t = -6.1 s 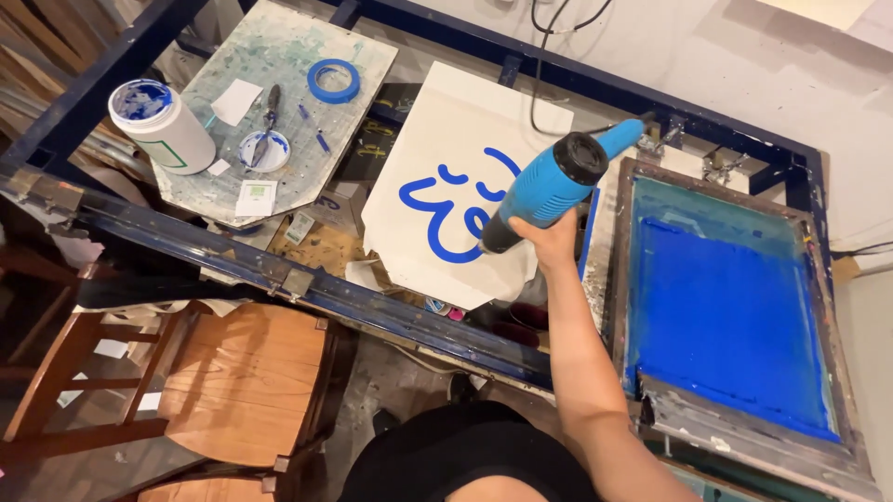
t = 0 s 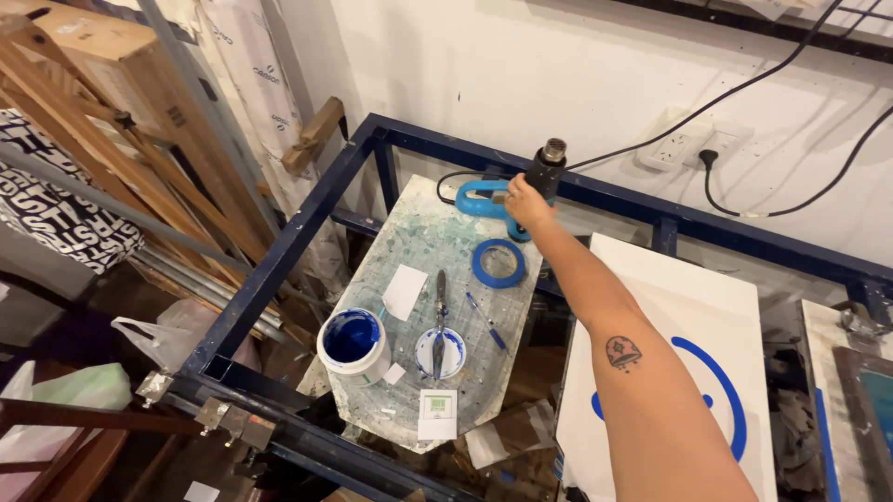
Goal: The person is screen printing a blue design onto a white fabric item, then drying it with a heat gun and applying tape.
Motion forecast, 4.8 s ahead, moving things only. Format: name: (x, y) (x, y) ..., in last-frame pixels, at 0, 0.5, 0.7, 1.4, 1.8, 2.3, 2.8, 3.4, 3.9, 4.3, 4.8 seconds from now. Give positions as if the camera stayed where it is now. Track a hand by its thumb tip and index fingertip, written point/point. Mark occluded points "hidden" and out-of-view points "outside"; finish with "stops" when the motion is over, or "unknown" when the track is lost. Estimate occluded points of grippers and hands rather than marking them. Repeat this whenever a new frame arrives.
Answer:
screen printing frame with blue ink: (872, 418) (872, 418) (872, 418) (872, 418) (872, 418) (872, 418) (872, 418) outside outside (770, 402) (745, 406)
right hand: (527, 208)/(513, 202) (498, 250)/(488, 228) (536, 374)/(540, 327) outside outside outside outside outside outside outside outside

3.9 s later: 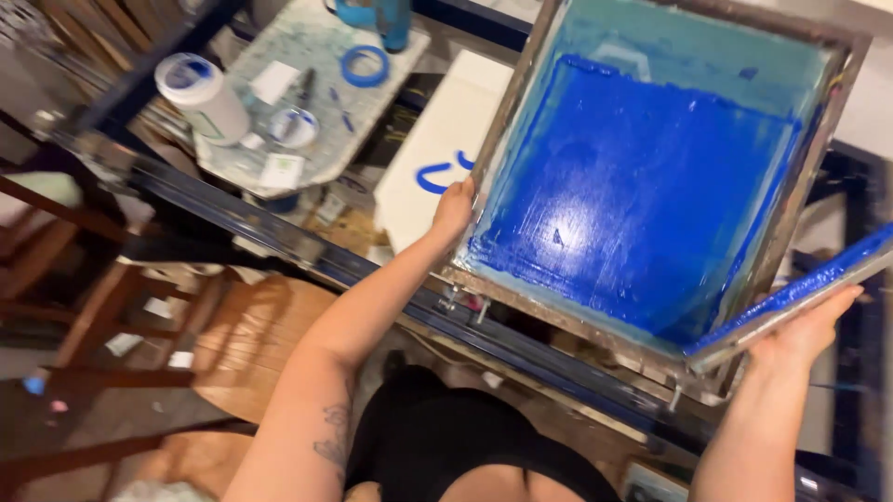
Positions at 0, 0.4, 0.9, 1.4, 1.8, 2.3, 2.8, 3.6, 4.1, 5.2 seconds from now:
screen printing frame with blue ink: (656, 174) (535, 136) (529, 149) (488, 175) (475, 188) (469, 185) (467, 195) (480, 177) stops
metal squeegee with blue blade: (795, 300) (620, 245) (605, 249) (587, 236) (576, 241) (623, 142) (519, 79) (513, 97) (516, 115) (479, 207)
left hand: (467, 177)/(473, 200) (369, 154)/(375, 174) (363, 152)/(369, 172) (368, 161)/(372, 176) (360, 169)/(357, 170) (419, 319)/(424, 266) (427, 321)/(429, 269) (439, 274)/(433, 242) (460, 98)/(461, 99) (408, 177)/(407, 180)
right hand: (859, 290)/(812, 281) (659, 237)/(621, 244) (628, 250)/(592, 255) (597, 231)/(581, 235) (592, 241)/(576, 247) (625, 163)/(614, 159) (511, 84)/(539, 82) (526, 119)/(567, 122) (530, 127)/(565, 124) (489, 223)/(524, 219)

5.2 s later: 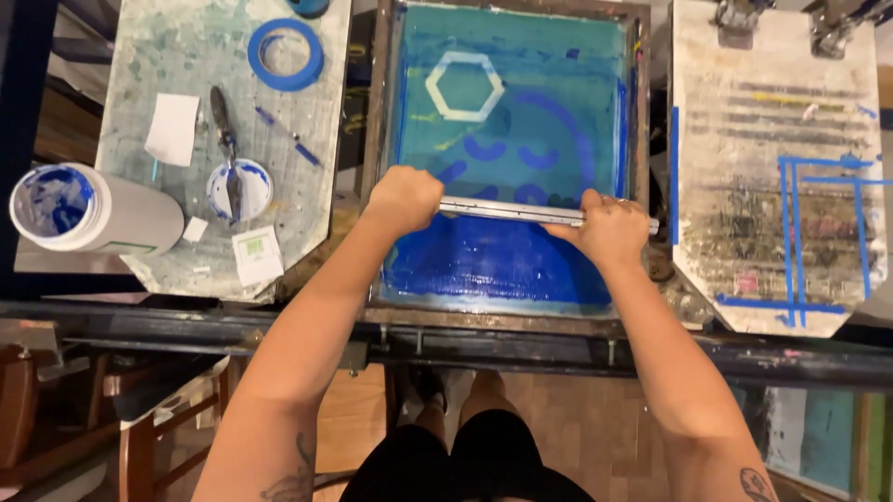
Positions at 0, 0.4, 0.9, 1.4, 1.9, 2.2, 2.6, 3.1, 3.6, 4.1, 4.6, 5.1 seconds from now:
metal squeegee with blue blade: (523, 213) (518, 282) (515, 232) (526, 52) (523, 52) (525, 71) (523, 164) (520, 285) (535, 101) (518, 50) (521, 142) (516, 271)
left hand: (419, 205)/(419, 209) (414, 269)/(413, 278) (428, 250)/(425, 225) (437, 69)/(428, 49) (436, 60)/(432, 50) (425, 73)/(427, 71) (424, 164)/(424, 166) (415, 274)/(417, 276) (434, 112)/(431, 95) (431, 55)/(429, 47) (429, 143)/(425, 142) (410, 264)/(411, 272)
right hand: (544, 230)/(590, 215) (544, 297)/(591, 286) (548, 261)/(586, 232) (548, 74)/(584, 56) (544, 77)/(573, 50) (533, 90)/(578, 65) (532, 180)/(577, 161) (528, 297)/(575, 281) (549, 129)/(593, 106) (534, 71)/(576, 47) (532, 162)/(577, 140) (521, 283)/(580, 275)

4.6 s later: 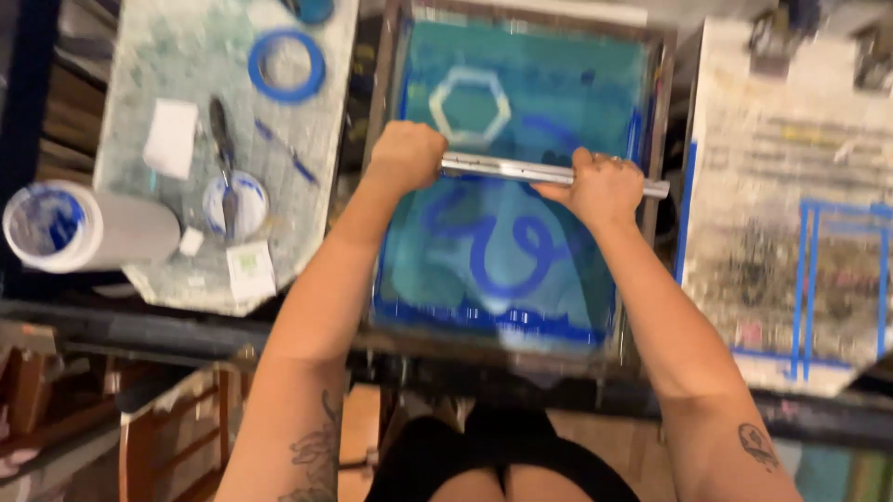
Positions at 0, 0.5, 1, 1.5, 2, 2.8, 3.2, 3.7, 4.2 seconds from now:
metal squeegee with blue blade: (523, 172) (507, 307) (503, 247) (535, 245) (494, 298) (503, 293) (525, 118) (551, 91) (607, 38)
left hand: (429, 165)/(425, 164) (401, 290)/(400, 301) (418, 225)/(425, 217) (545, 359)/(511, 341) (411, 297)/(418, 274) (430, 296)/(441, 265) (451, 127)/(460, 97) (456, 160)/(450, 136) (561, 291)/(556, 246)
right hand: (534, 193)/(582, 175) (513, 317)/(572, 317) (551, 298)/(558, 253) (518, 242)/(513, 238) (511, 324)/(528, 283) (529, 313)/(553, 298) (548, 142)/(574, 126) (574, 93)/(629, 56) (595, 81)/(620, 57)

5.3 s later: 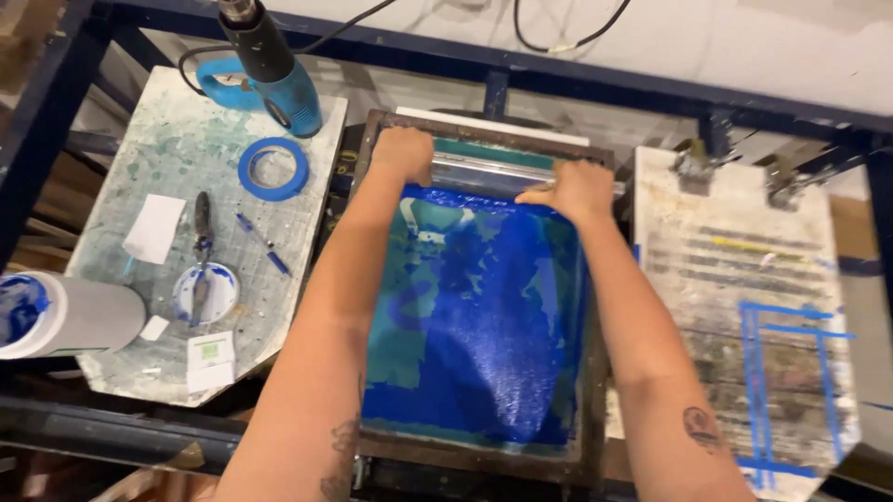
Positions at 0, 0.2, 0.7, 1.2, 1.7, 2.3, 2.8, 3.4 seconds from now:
metal squeegee with blue blade: (500, 177) (501, 191) (484, 319) (472, 418) (470, 399) (549, 283) (588, 299) (599, 300)
left hand: (417, 175)/(420, 161) (414, 182)/(415, 177) (390, 303)/(387, 300) (376, 397)/(371, 388) (384, 395)/(379, 381) (327, 336)/(306, 330) (326, 355)/(318, 363) (323, 360)/(316, 369)
right hand: (518, 196)/(555, 177) (518, 209)/(560, 197) (502, 336)/(547, 327) (488, 445)/(539, 436) (491, 433)/(523, 407) (566, 322)/(580, 321) (596, 328)/(597, 337) (602, 324)/(603, 334)

